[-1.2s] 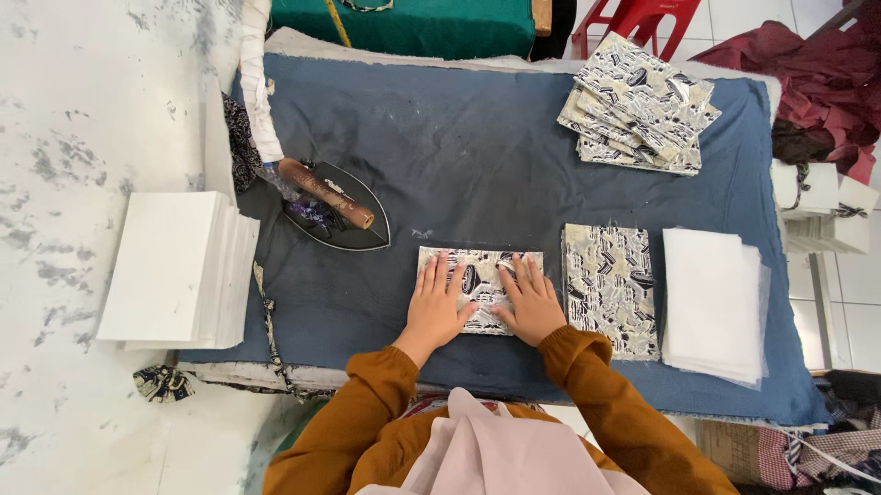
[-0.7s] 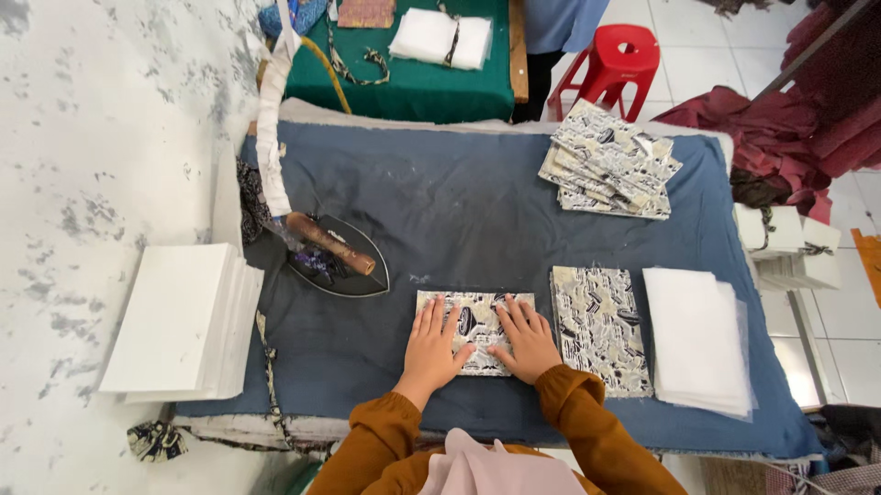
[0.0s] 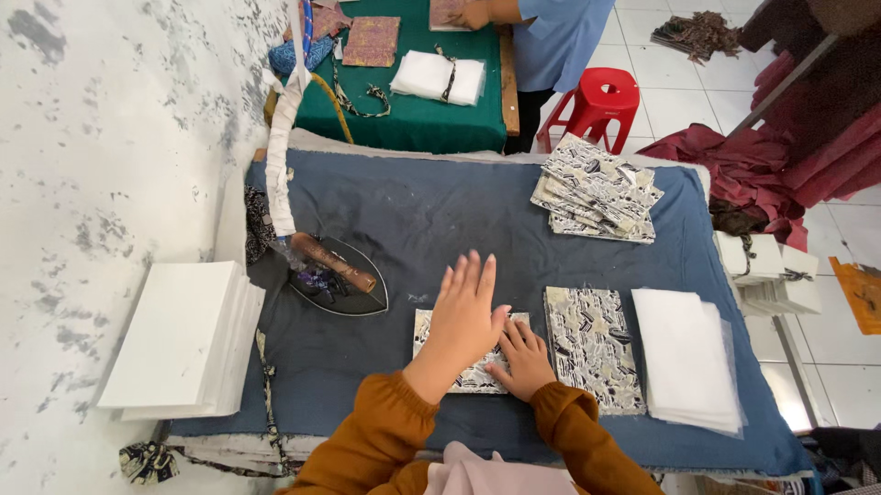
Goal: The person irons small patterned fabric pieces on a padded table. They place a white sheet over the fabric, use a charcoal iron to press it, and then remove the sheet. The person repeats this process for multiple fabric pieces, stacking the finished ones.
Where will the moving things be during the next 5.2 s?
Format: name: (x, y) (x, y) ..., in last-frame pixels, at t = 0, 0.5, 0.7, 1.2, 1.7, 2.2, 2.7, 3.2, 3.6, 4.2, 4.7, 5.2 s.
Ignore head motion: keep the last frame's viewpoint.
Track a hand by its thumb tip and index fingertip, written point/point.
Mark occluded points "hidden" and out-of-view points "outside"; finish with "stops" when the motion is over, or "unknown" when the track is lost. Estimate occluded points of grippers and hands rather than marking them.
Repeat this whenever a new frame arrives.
black iron with wooden handle: (335, 272) (335, 272) (335, 272) (335, 272) (335, 272) (343, 280) (358, 240) (479, 342) (473, 337) (477, 344) (435, 373) (387, 367)
left hand: (499, 316)/(485, 276) (472, 375)/(461, 339) (472, 375)/(456, 336) (481, 381)/(461, 342) (481, 378)/(462, 340) (343, 287)/(355, 263) (371, 227)/(353, 207) (478, 381)/(496, 332) (481, 351)/(488, 335) (489, 367)/(491, 333) (444, 381)/(447, 372) (403, 387)/(403, 353)
right hand: (488, 369)/(498, 330) (489, 372)/(496, 331) (488, 371)/(497, 331) (485, 388)/(499, 337) (485, 386)/(494, 342) (499, 374)/(505, 341) (500, 381)/(506, 347) (629, 343)/(649, 322) (657, 348)/(669, 334) (530, 345)/(520, 326) (524, 335)/(522, 328) (525, 352)/(524, 322)

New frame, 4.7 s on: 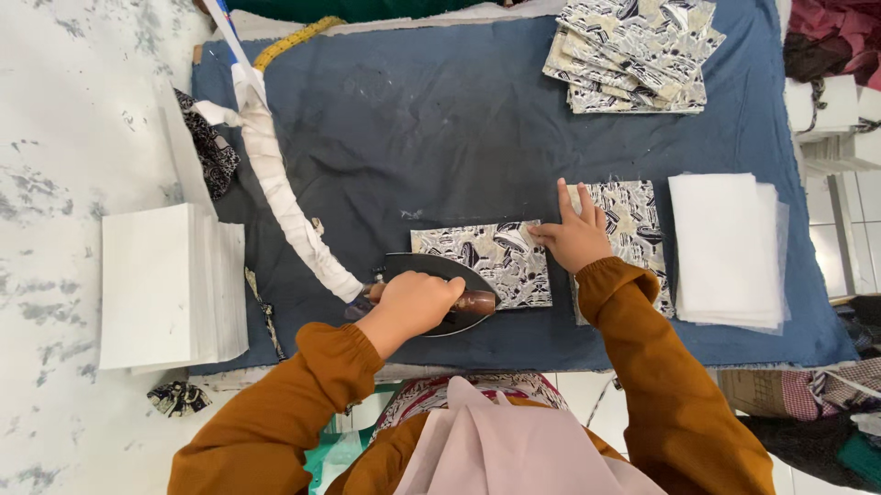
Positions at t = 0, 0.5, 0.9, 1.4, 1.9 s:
black iron with wooden handle: (432, 297) (375, 297) (413, 230) (392, 194) (512, 219)
left hand: (444, 301)/(447, 292) (397, 313)/(395, 276) (434, 229)/(429, 210) (425, 207)/(412, 174) (529, 215)/(534, 208)
right hand: (537, 240)/(535, 233) (536, 260)/(536, 226) (538, 294)/(537, 239) (549, 289)/(554, 235) (696, 296)/(714, 280)

